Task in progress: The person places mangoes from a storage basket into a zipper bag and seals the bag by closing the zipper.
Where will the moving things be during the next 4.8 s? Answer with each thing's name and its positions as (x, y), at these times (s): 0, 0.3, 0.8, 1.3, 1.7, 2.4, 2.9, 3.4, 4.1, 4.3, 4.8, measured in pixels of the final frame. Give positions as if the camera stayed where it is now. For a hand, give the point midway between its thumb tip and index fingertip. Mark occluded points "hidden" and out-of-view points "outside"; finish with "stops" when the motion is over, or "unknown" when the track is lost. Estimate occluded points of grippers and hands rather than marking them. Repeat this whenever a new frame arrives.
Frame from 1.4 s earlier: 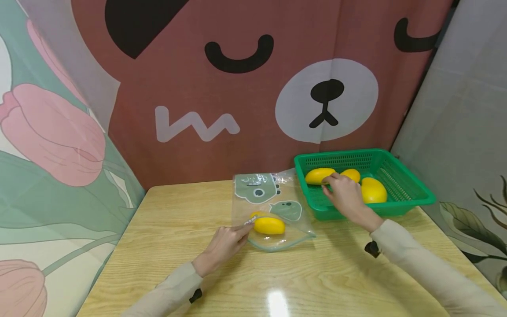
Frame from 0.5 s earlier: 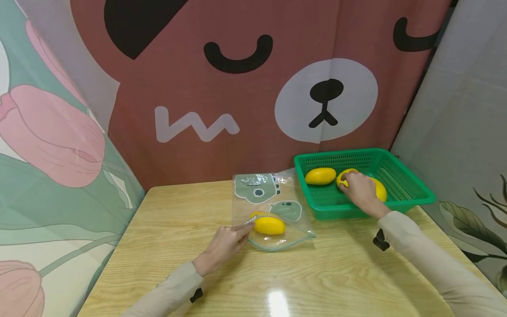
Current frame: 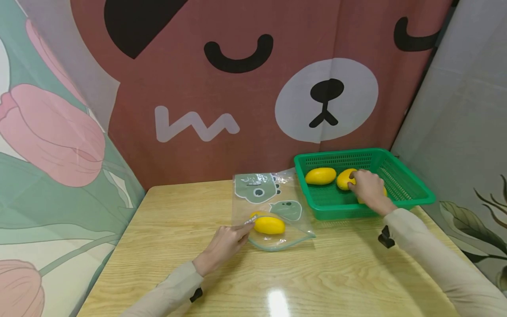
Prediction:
right hand: (352, 181) (354, 181) (361, 185) (365, 190) (367, 194) (371, 196) (373, 190) (373, 194) (376, 189) stops

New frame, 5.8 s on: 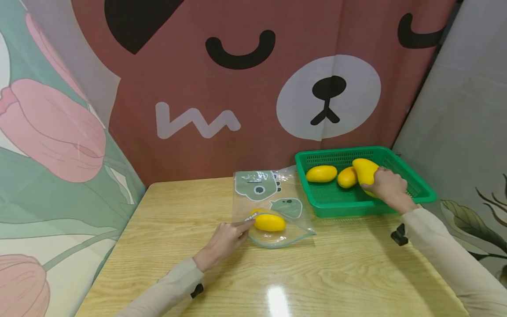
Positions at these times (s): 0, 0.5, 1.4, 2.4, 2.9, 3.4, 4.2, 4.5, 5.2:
large yellow mango: (368, 176) (365, 175) (360, 172) (353, 170) (350, 170) (344, 171) (337, 172) (334, 174) (325, 179)
right hand: (375, 182) (372, 182) (369, 178) (363, 174) (359, 173) (355, 174) (348, 176) (346, 177) (337, 182)

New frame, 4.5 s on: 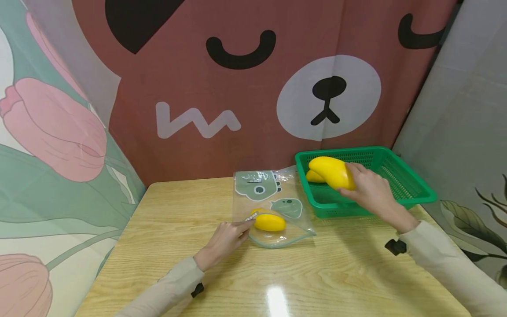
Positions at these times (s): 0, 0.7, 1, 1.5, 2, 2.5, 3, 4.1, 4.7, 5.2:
large yellow mango: (334, 173) (325, 179) (322, 180) (315, 188) (309, 195) (303, 203) (294, 213) (286, 230) (281, 239) (281, 239)
right hand: (345, 177) (337, 182) (334, 184) (326, 191) (321, 198) (315, 204) (307, 213) (299, 231) (293, 240) (291, 240)

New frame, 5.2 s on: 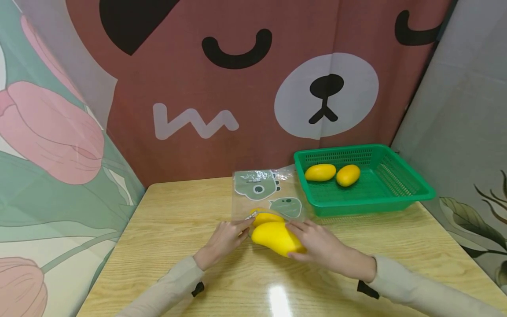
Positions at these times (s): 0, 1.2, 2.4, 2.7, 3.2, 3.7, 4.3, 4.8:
large yellow mango: (280, 239) (275, 232) (271, 228) stops
small yellow mango: (268, 220) (266, 214) (264, 209) (265, 209) (266, 209) (266, 209) (265, 207) (265, 205)
right hand: (289, 240) (281, 237) (276, 237) (276, 238) (277, 239) (275, 243) (278, 237) (279, 237)

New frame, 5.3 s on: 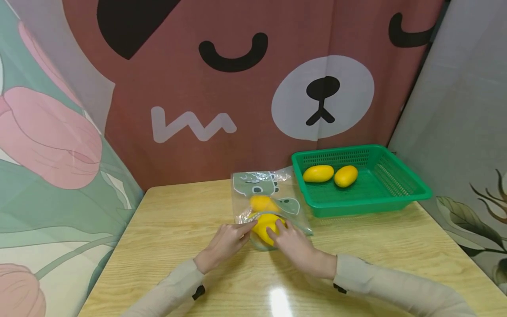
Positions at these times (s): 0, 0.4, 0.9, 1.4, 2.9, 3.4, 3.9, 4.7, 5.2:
right hand: (277, 235) (278, 234) (278, 231) (281, 234) (287, 238) (284, 242) (283, 240) (284, 237) (286, 234)

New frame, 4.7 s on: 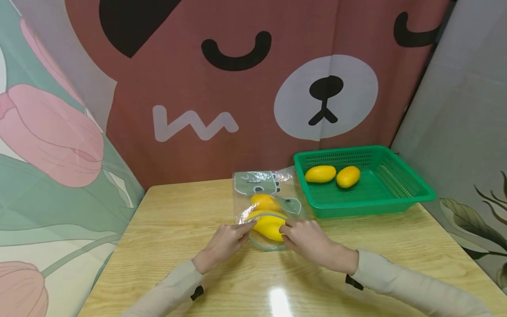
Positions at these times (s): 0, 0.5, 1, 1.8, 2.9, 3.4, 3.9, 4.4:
right hand: (286, 238) (288, 235) (291, 227) (303, 206) (319, 188) (323, 184) (326, 180) (327, 179)

